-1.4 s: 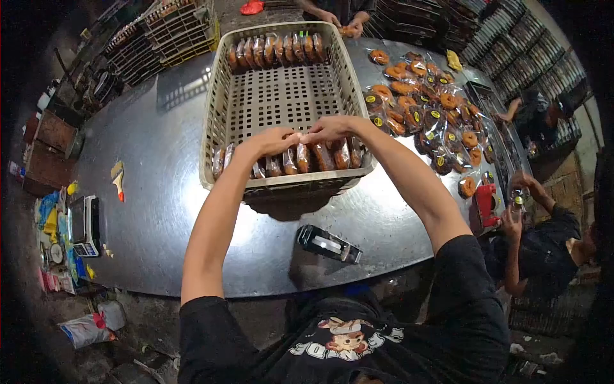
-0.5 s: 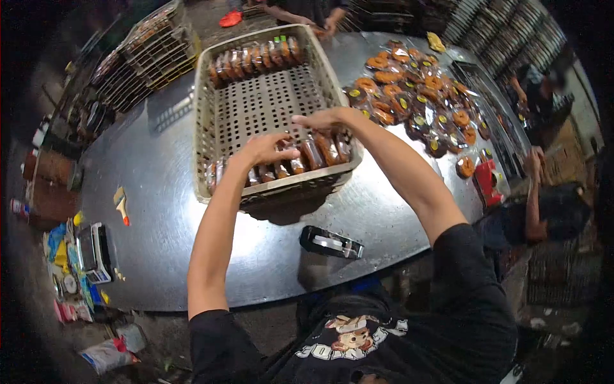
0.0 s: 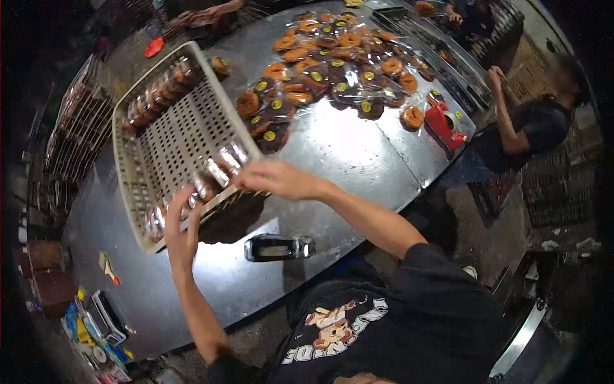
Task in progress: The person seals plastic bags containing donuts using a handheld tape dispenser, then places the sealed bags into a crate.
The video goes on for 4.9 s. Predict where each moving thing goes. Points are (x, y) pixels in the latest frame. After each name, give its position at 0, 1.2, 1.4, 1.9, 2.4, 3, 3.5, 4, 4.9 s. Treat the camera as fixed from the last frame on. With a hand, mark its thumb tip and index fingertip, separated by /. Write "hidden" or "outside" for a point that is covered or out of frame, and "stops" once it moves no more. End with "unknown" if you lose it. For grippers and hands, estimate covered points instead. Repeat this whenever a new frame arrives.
bagged chocolate donut with yellow sticker: hidden (358, 226) (336, 232) (301, 262) (283, 272) (284, 280) (297, 293) (305, 284) (307, 268)
left hand: (195, 209)/(190, 193) (369, 216)/(346, 193) (350, 226)/(330, 217) (317, 280)/(273, 262) (264, 319)/(222, 274) (281, 316)/(261, 306) (271, 318)/(258, 306) (285, 298)/(285, 295) (289, 279)/(290, 273)
right hand: (246, 184)/(242, 186) (365, 190)/(359, 187) (353, 211)/(346, 202) (296, 285)/(290, 286) (283, 303)/(276, 274) (293, 302)/(271, 284) (280, 310)/(282, 301) (290, 299)/(285, 296) (294, 272)/(297, 265)

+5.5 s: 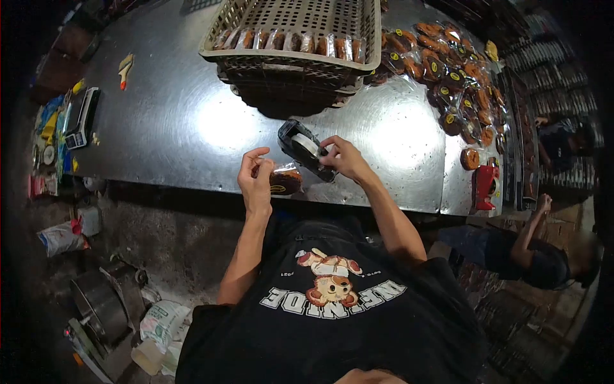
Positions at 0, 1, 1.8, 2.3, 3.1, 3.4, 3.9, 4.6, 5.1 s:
bagged chocolate donut with yellow sticker: (284, 180) (294, 162) (382, 142) stops
bagged chocolate donut with yellow sticker: hidden hidden (396, 61) (424, 146) (289, 175) (298, 173) (324, 175) (310, 187) (323, 161)
left hand: (269, 160)/(267, 150) (307, 151)/(291, 122) (333, 189)/(330, 182) (389, 172)/(357, 138) (308, 188)/(291, 138) (302, 171)/(279, 124) (325, 184)/(304, 156) (308, 173)/(308, 161) (320, 146)/(325, 152)
right hand: (321, 162)/(326, 150) (312, 168)/(324, 148) (412, 72)/(415, 98) (430, 134)/(423, 129) (289, 183)/(293, 172) (309, 180)/(317, 149) (339, 177)/(337, 145) (322, 169)/(320, 157) (329, 162)/(331, 146)

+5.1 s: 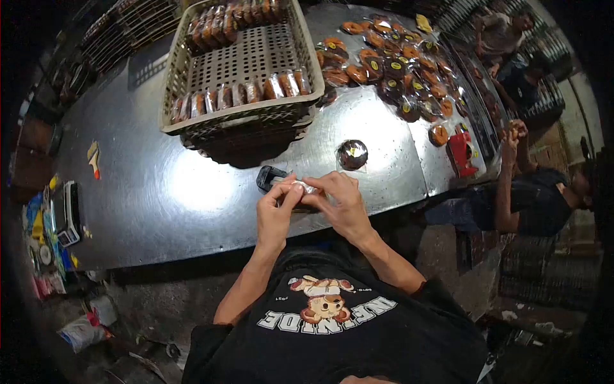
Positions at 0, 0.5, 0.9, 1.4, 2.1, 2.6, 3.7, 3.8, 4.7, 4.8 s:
bagged chocolate donut with yellow sticker: (305, 199) (317, 193) (297, 216) (278, 205) (279, 188) (320, 195) (322, 141) stops
bagged chocolate donut with yellow sticker: hidden hidden hidden hidden hidden hidden (385, 111) (398, 137) (295, 212) (293, 211)
left hand: (298, 187)/(303, 190) (315, 189)/(308, 183) (285, 203)/(284, 195) (266, 188)/(264, 175) (278, 176)/(266, 162) (326, 176)/(319, 167) (349, 173)/(335, 161) (369, 167)/(337, 143) (305, 209)/(249, 171) (307, 209)/(255, 168)
right hand: (310, 199)/(307, 184) (325, 183)/(328, 184) (318, 173)/(316, 169) (332, 204)/(330, 200) (297, 192)/(288, 188) (335, 207)/(340, 186) (381, 102)/(380, 99) (394, 126)/(391, 124) (309, 206)/(309, 167) (320, 197)/(317, 160)

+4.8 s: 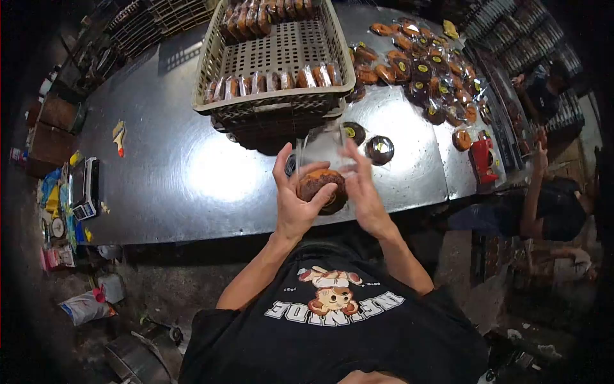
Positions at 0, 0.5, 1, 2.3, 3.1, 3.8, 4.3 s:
bagged chocolate donut with yellow sticker: (321, 190) (334, 182) (334, 193) (332, 186) (302, 197) (308, 177) (338, 184)
left hand: (335, 190)/(288, 146) (343, 188)/(305, 169) (325, 182)/(324, 167) (321, 175)/(327, 171) (297, 177)/(298, 165) (301, 156)/(303, 166) (343, 156)/(341, 167)
right hand: (350, 177)/(347, 144) (358, 172)/(355, 148) (351, 185)/(341, 171) (345, 173)/(350, 175) (341, 186)/(337, 174) (320, 171)/(313, 168) (346, 194)/(351, 172)

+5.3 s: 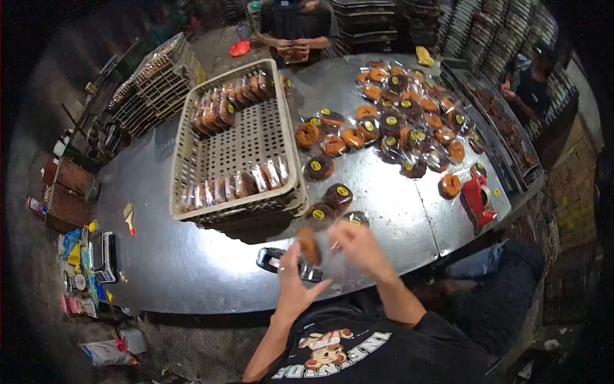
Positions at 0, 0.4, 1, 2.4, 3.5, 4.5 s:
bagged chocolate donut with yellow sticker: (309, 246) (255, 298) (240, 317) (260, 310) (283, 318) (274, 310)
left hand: (323, 277)/(298, 245) (263, 302)/(240, 266) (232, 313)/(230, 298) (249, 304)/(255, 287) (270, 307)/(285, 289) (274, 293)/(270, 279)
right hand: (332, 229)/(334, 241) (264, 285)/(263, 257) (251, 307)/(256, 284) (280, 294)/(278, 272) (297, 268)/(293, 253) (285, 294)/(284, 289)

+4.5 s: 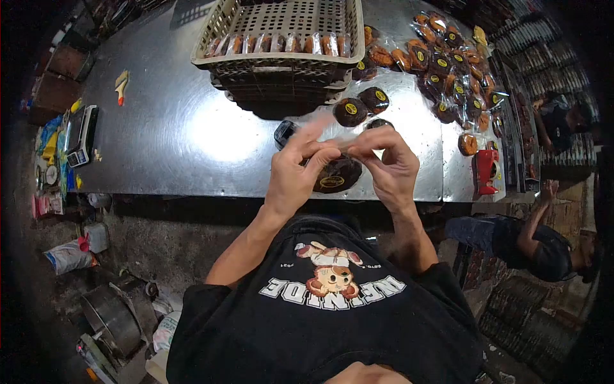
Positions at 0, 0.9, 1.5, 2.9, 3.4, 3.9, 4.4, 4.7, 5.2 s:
bagged chocolate donut with yellow sticker: (334, 173) (335, 161) (308, 178) (287, 158) (358, 142) (366, 142) stops
bagged chocolate donut with yellow sticker: (364, 69) (364, 69) (364, 69) (364, 69) (364, 69) (360, 69) (378, 121) (363, 149) (316, 160)
left hand: (333, 153)/(334, 133) (344, 155)/(333, 143) (297, 164)/(299, 166) (272, 148)/(270, 151) (346, 134)/(341, 117) (322, 181)/(320, 174) (377, 144)/(337, 113) (361, 164)/(336, 137) (317, 170)/(298, 135)
right hand: (352, 155)/(359, 146) (348, 155)/(350, 150) (330, 151)/(330, 149) (281, 150)/(287, 140) (372, 140)/(371, 144) (368, 68)/(385, 74) (391, 120)/(383, 96) (385, 137)/(387, 123) (333, 139)/(337, 119)

